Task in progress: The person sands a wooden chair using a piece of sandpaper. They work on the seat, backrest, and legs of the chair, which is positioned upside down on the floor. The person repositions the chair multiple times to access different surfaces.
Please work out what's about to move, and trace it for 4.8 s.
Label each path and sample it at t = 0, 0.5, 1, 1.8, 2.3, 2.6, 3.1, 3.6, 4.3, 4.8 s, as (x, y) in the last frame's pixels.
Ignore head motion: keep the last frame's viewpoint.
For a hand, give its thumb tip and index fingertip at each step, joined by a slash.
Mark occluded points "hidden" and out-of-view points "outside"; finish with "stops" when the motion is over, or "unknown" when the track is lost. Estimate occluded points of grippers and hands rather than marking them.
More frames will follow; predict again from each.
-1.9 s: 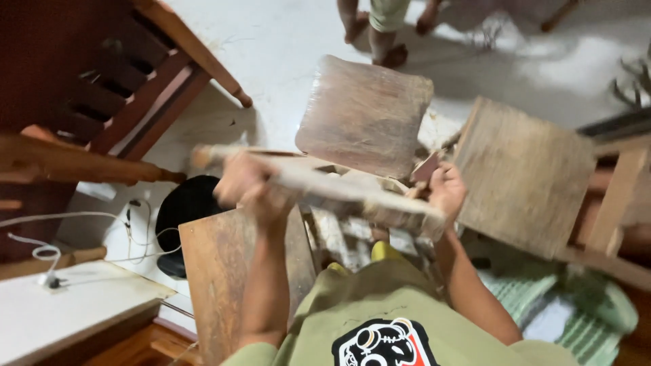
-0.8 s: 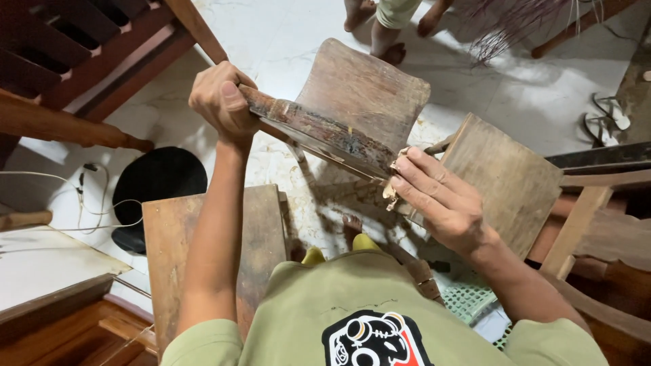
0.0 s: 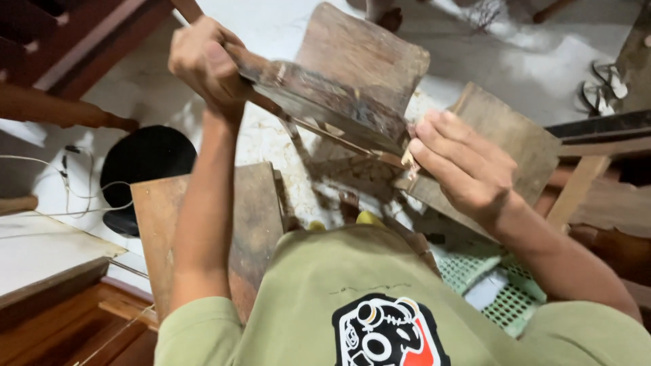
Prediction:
wooden chair with slatted backrest: (341, 107) (350, 111) (362, 107) (385, 108) (395, 114) (395, 115) (387, 115) (384, 110) (270, 123) (233, 131)
piece of reddish sandpaper: (411, 158) (442, 177) (428, 172) (420, 154) (431, 161) (442, 137) (448, 173) (423, 212) (338, 145) (252, 126)
left hand: (215, 46)/(236, 55) (217, 56)/(236, 66) (222, 56)/(250, 61) (246, 54)/(258, 61) (250, 52)/(267, 62) (254, 58)/(270, 64) (243, 59)/(263, 66) (239, 53)/(257, 57) (152, 58)/(192, 67) (138, 68)/(179, 69)
right hand: (413, 147)/(412, 143) (448, 176)/(446, 172) (424, 170)/(428, 159) (426, 146)/(442, 134) (459, 158)/(447, 147) (486, 190)/(481, 138) (475, 196)/(452, 161) (445, 215)/(424, 210) (349, 167)/(335, 155) (263, 136)/(243, 134)

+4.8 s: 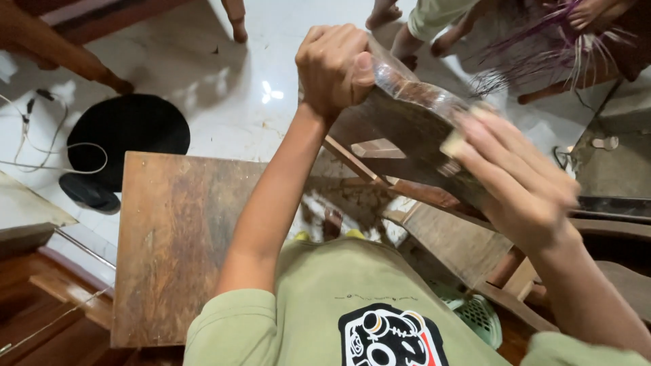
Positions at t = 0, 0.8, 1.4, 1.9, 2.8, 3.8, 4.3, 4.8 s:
wooden chair with slatted backrest: (407, 137) (393, 134) (431, 130) (474, 140) (588, 176) (443, 100) (432, 78) (459, 80)
piece of reddish sandpaper: (456, 140) (413, 110) (500, 155) (542, 178) hidden hidden (341, 4) (411, 15)
left hand: (364, 59)/(360, 67) (365, 57)/(359, 63) (382, 54)/(370, 69) (414, 60)/(400, 75) outside (395, 75)/(414, 61) (337, 12)/outside (409, 59)/outside
right hand: (454, 150)/(453, 145) (423, 135)/(417, 122) (499, 166)/(489, 159) (524, 200)/(540, 187) (573, 216)/(575, 207) (547, 159)/(541, 141) (542, 155)/(527, 140) (550, 151)/(537, 134)

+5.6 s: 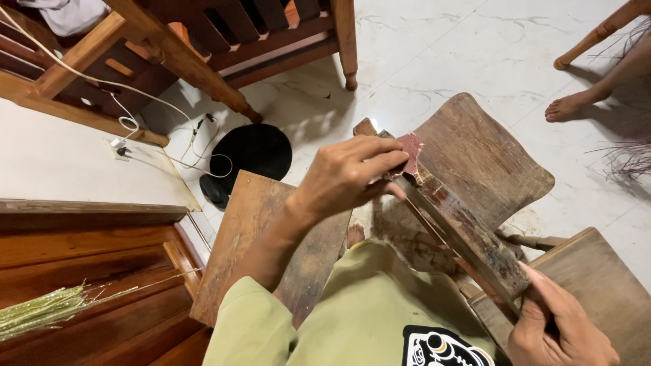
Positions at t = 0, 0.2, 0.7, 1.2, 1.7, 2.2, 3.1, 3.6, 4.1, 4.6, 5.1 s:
wooden chair with slatted backrest: (463, 198) (465, 205) (470, 211) (468, 209) (470, 210) (495, 207) (493, 202) (444, 202) (438, 203) (441, 199) (436, 208)
piece of reddish sandpaper: (409, 155) (409, 159) (416, 177) (407, 157) (366, 137) (423, 165) (436, 176) (397, 154) (364, 134) (371, 138) (363, 136)
left hand: (407, 186)/(406, 158) (390, 162)/(410, 154) (390, 169)/(411, 167) (395, 160)/(398, 151) (372, 143)/(355, 131) (417, 177)/(420, 168) (415, 177)/(430, 162) (388, 167)/(401, 156) (381, 166)/(385, 160) (371, 158)/(384, 155) (354, 145)/(359, 131)
right hand: (540, 286)/(529, 264) (542, 296)/(532, 272) (547, 298)/(533, 277) (544, 298)/(532, 274) (549, 295)/(534, 276) (543, 309)/(533, 285) (551, 303)/(541, 282) (523, 303)/(514, 272) (516, 311)/(519, 271) (514, 304)/(511, 273) (510, 307)/(497, 281)

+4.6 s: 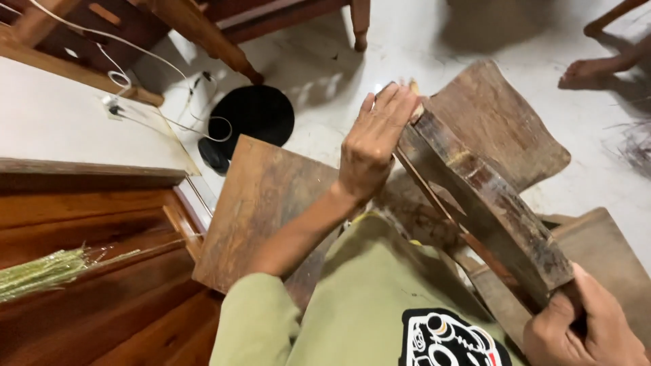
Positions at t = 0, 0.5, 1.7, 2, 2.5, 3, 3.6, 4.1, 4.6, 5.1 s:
wooden chair with slatted backrest: (483, 178) (477, 188) (574, 259) (638, 309) outside outside outside outside outside outside
piece of reddish sandpaper: (415, 104) (400, 101) (560, 248) (631, 279) outside (627, 297) outside outside outside outside
left hand: (413, 128)/(430, 125) (388, 111)/(397, 94) (538, 288)/(558, 261) (614, 300)/outside (623, 333)/outside (589, 293)/outside outside outside outside outside
right hand: (564, 299)/(560, 264) (560, 302)/(542, 272) (622, 342)/(623, 331) outside outside outside outside outside outside outside

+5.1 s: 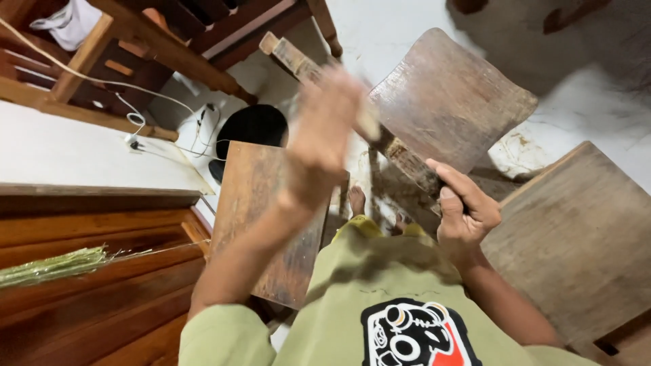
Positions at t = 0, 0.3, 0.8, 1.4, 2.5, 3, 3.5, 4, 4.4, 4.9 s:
wooden chair with slatted backrest: (417, 127) (427, 137) (508, 143) (481, 113) (431, 95) (436, 136) (348, 189) (333, 165) (209, 181) (274, 178)
piece of reddish sandpaper: (366, 117) (375, 116) (630, 175) (543, 236) hidden hidden hidden hidden hidden hidden
left hand: (352, 94)/(359, 87) (355, 112)/(379, 89) (612, 198)/(601, 191) outside/(346, 20) (297, 14)/(323, 34) (356, 116)/(351, 115) (368, 252)/(337, 221) (207, 248)/(220, 224) (171, 282)/(179, 268) (218, 308)/(222, 304)
right hand: (448, 186)/(438, 165) (481, 178)/(469, 168) (625, 194)/(601, 158) (551, 240)/(542, 227) (579, 238)/(605, 206) outside unknown

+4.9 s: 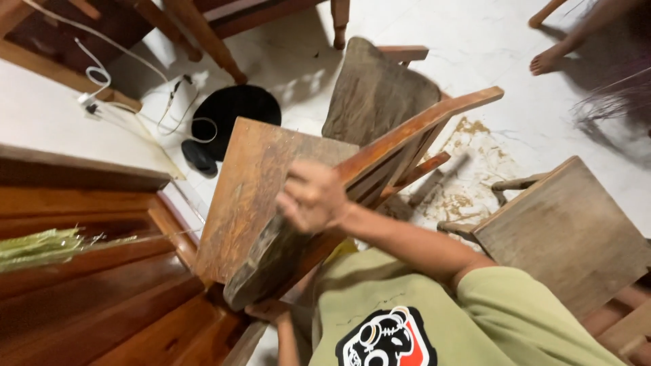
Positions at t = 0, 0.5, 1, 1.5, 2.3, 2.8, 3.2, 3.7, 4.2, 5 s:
wooden chair with slatted backrest: (371, 158) (345, 152) (317, 154) (308, 163) (318, 150) (333, 147) (345, 150) (346, 142) (344, 138) (343, 148)
left hand: (251, 306)/(256, 303) (253, 319)/(252, 319) (257, 316)/(261, 318) (268, 315)/(273, 312) (228, 268)/(243, 274) (216, 232)/(228, 240) (213, 218)/(226, 229) (228, 196)/(242, 208) (236, 191)/(241, 199) (269, 219)/(270, 221)
right hand: (282, 194)/(297, 205) (205, 218)/(226, 213) (179, 220)/(195, 218) (189, 233)/(202, 230) (323, 132)/(334, 141) (340, 156)/(353, 163) (354, 173)/(364, 176) (368, 171)/(374, 172) (362, 160)/(372, 162) (379, 189)/(382, 200)

